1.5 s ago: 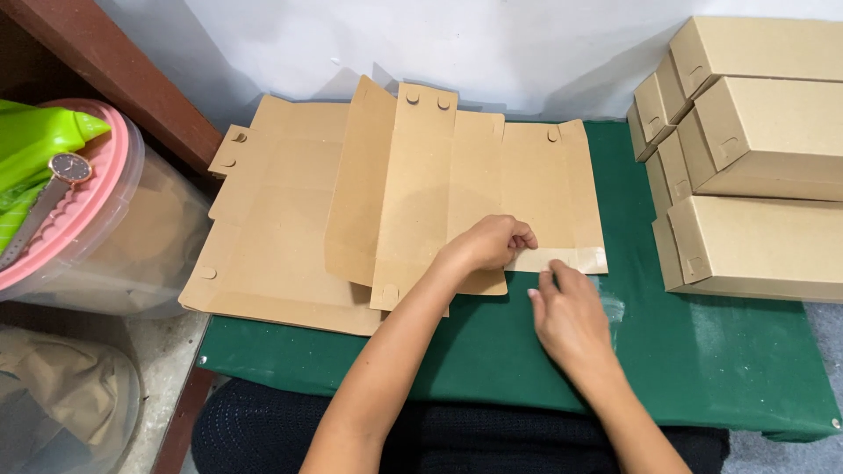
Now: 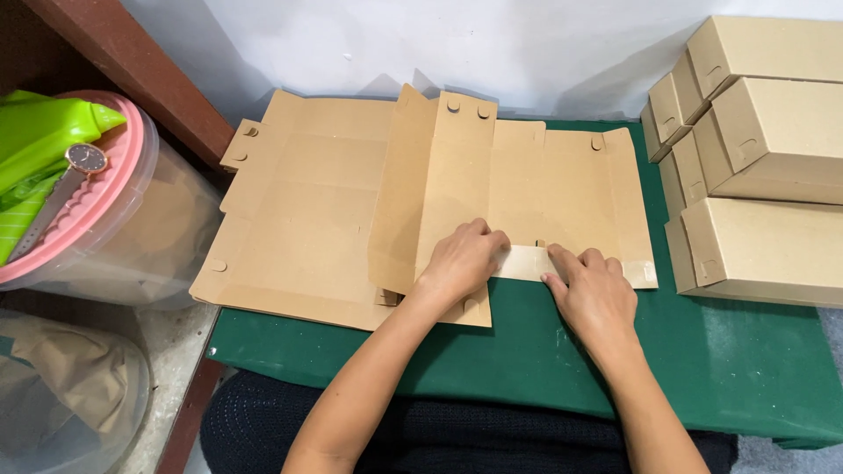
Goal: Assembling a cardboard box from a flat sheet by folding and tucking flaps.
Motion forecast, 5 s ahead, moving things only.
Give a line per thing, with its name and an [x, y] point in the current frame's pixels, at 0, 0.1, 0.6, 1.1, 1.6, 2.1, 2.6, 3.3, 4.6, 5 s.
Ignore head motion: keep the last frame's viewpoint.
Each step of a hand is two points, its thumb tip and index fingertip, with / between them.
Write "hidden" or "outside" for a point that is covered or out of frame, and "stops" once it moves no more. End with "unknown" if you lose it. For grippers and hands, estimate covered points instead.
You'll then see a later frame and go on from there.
left hand: [491, 265]/[501, 247] [492, 264]/[506, 253] [490, 266]/[509, 256] [487, 268]/[516, 260] [481, 262]/[511, 258] [482, 304]/[494, 270] [457, 303]/[472, 267] [452, 254]/[470, 246] [448, 245]/[466, 242] [410, 325]/[416, 276]
right hand: [547, 279]/[554, 254] [546, 279]/[548, 264] [539, 279]/[540, 262] [487, 273]/[532, 250] [527, 278]/[538, 262] [518, 279]/[546, 259] [518, 280]/[526, 265] [511, 283]/[503, 276] [464, 279]/[465, 256] [464, 277]/[463, 257]

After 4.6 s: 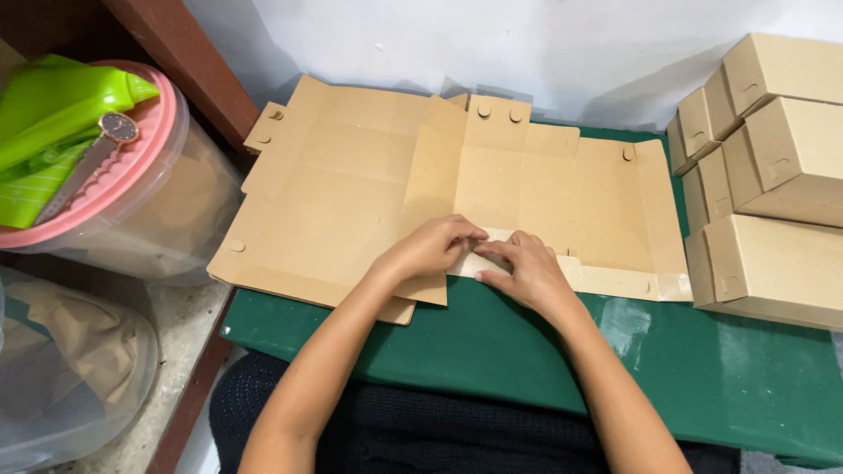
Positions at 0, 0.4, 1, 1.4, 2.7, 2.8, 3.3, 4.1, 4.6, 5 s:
left hand: [466, 243]/[484, 241] [427, 318]/[434, 271] [419, 264]/[428, 236] [433, 271]/[436, 259] [440, 272]/[438, 261] [456, 269]/[439, 262] [452, 260]/[435, 260] [484, 283]/[493, 274] [470, 273]/[470, 249] [454, 246]/[447, 214]
right hand: [479, 278]/[481, 255] [479, 276]/[479, 256] [474, 277]/[478, 256] [465, 275]/[474, 254] [458, 275]/[470, 252] [459, 273]/[472, 252] [498, 282]/[493, 268] [504, 272]/[503, 265] [495, 271]/[503, 249] [516, 255]/[515, 232]

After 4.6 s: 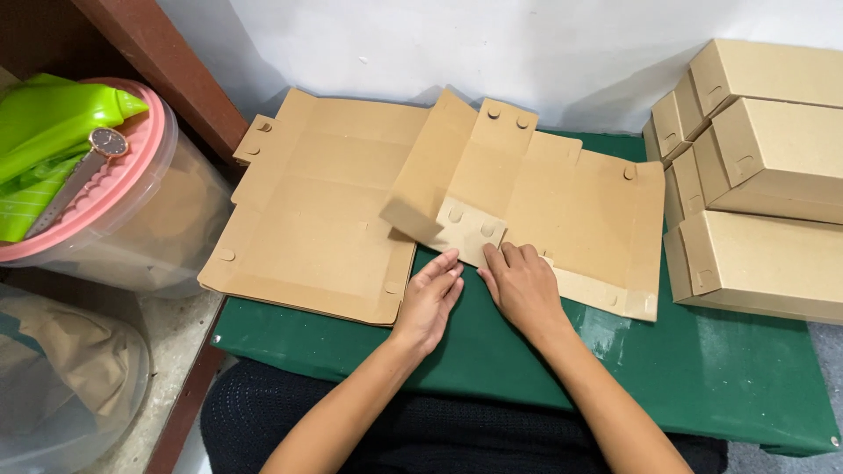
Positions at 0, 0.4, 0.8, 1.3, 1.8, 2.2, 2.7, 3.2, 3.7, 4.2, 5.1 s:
brown die-cut cardboard box blank: [529, 209] [514, 209] [492, 194] [495, 209] [503, 202] [503, 211] [498, 203] [491, 197] stops
left hand: [456, 274]/[457, 252] [441, 249]/[433, 218] [397, 194]/[400, 161] [438, 127]/[458, 106] [421, 139]/[400, 154] [381, 215]/[384, 193] [429, 152]/[457, 126] [543, 304]/[549, 256] [545, 302]/[554, 263] [558, 280]/[562, 280] [536, 220]/[542, 216]
right hand: [482, 272]/[490, 250] [501, 255]/[499, 233] [570, 203]/[584, 194] [572, 238]/[565, 218] [575, 244]/[574, 224] [554, 269]/[570, 246] [476, 286]/[500, 261] [570, 277]/[551, 252] [600, 282]/[587, 275] [594, 264]/[590, 237] [582, 264]/[577, 257]

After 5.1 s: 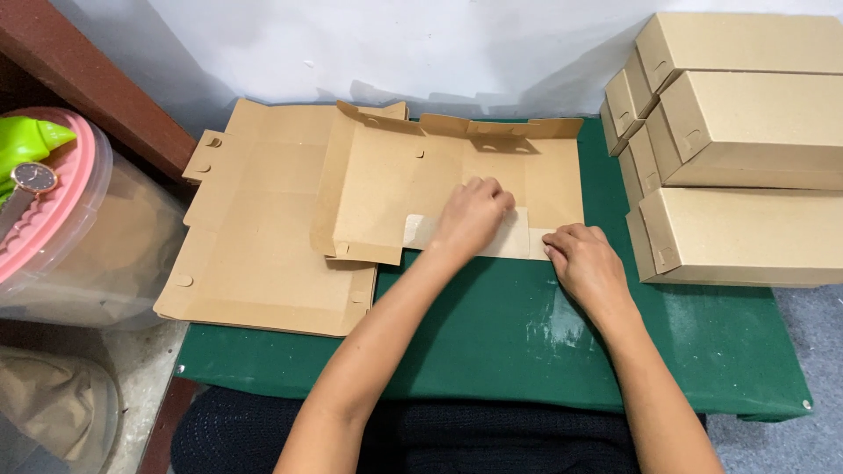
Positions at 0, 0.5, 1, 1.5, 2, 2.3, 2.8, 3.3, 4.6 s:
brown die-cut cardboard box blank: [454, 187] [455, 190] [454, 189] [456, 190] [455, 189] [460, 194] [475, 214] stops
left hand: [501, 211]/[506, 207] [520, 248]/[519, 230] [531, 246]/[522, 231] [533, 241]/[522, 231] [533, 240]/[521, 230] [528, 246]/[526, 238] [533, 296]/[536, 268] [492, 308]/[488, 270] [481, 269]/[496, 250]
right hand: [549, 251]/[545, 245] [553, 258]/[550, 244] [539, 262]/[546, 245] [528, 273]/[531, 259] [543, 272]/[553, 255] [537, 275]/[549, 252] [542, 276]/[542, 257] [530, 273]/[531, 258] [486, 280]/[514, 251]

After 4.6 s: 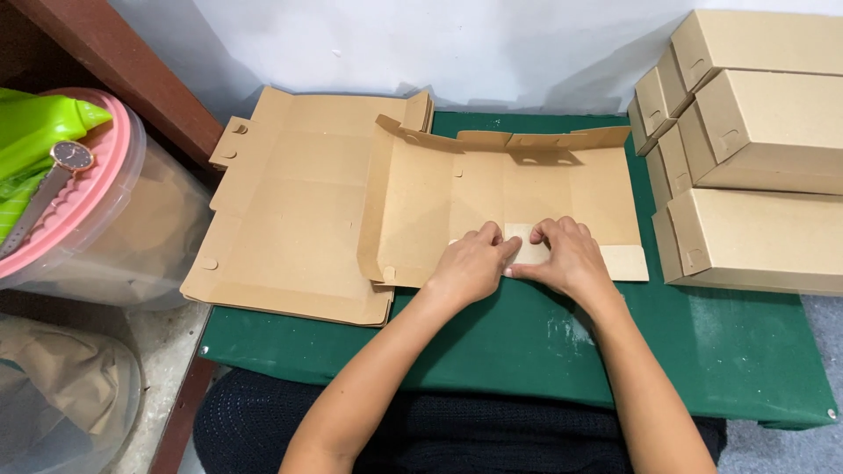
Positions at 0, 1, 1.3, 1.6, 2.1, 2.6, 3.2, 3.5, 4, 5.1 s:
left hand: [501, 264]/[517, 245] [461, 260]/[475, 247] [453, 287]/[456, 265] [442, 289]/[441, 280] [437, 257]/[436, 249] [411, 250]/[411, 249] [377, 241]/[370, 228] [383, 257]/[376, 250] [383, 258]/[380, 254] [430, 262]/[437, 250]
right hand: [505, 275]/[535, 247] [474, 272]/[504, 250] [474, 272]/[481, 251] [484, 275]/[489, 253] [480, 276]/[458, 276] [448, 280]/[426, 272] [437, 278]/[415, 267] [437, 277]/[413, 267] [433, 277]/[403, 262] [467, 290]/[441, 272]

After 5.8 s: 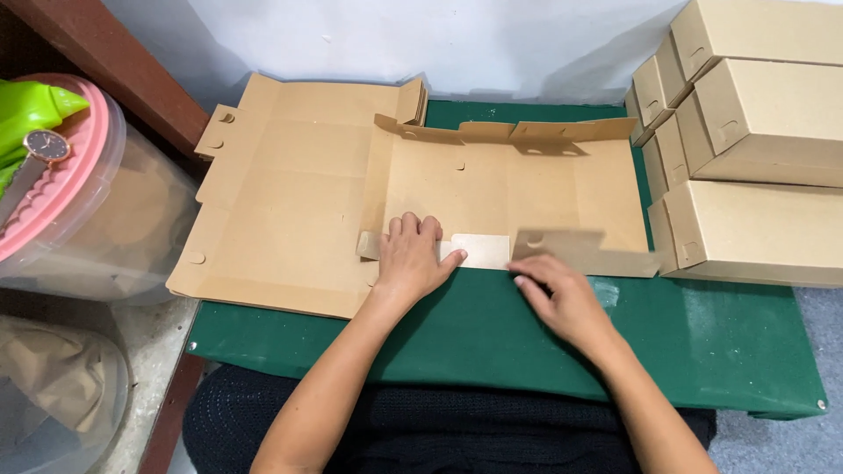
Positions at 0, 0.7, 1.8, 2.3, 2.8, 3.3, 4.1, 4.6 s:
brown die-cut cardboard box blank: [507, 198] [500, 193] [487, 188] [487, 189] [488, 179] [494, 164] [503, 162] [496, 171]
left hand: [459, 255]/[435, 241] [508, 257]/[518, 239] [499, 253]/[515, 233] [439, 292]/[426, 255] [443, 262]/[431, 222] [404, 179]/[403, 134] [431, 136]/[448, 101] [423, 184]/[419, 150]
right hand: [516, 278]/[506, 265] [526, 281]/[523, 258] [548, 276]/[573, 245] [548, 273]/[574, 251] [544, 278]/[571, 267] [470, 318]/[485, 289] [566, 257]/[580, 240] [579, 267]/[598, 245]

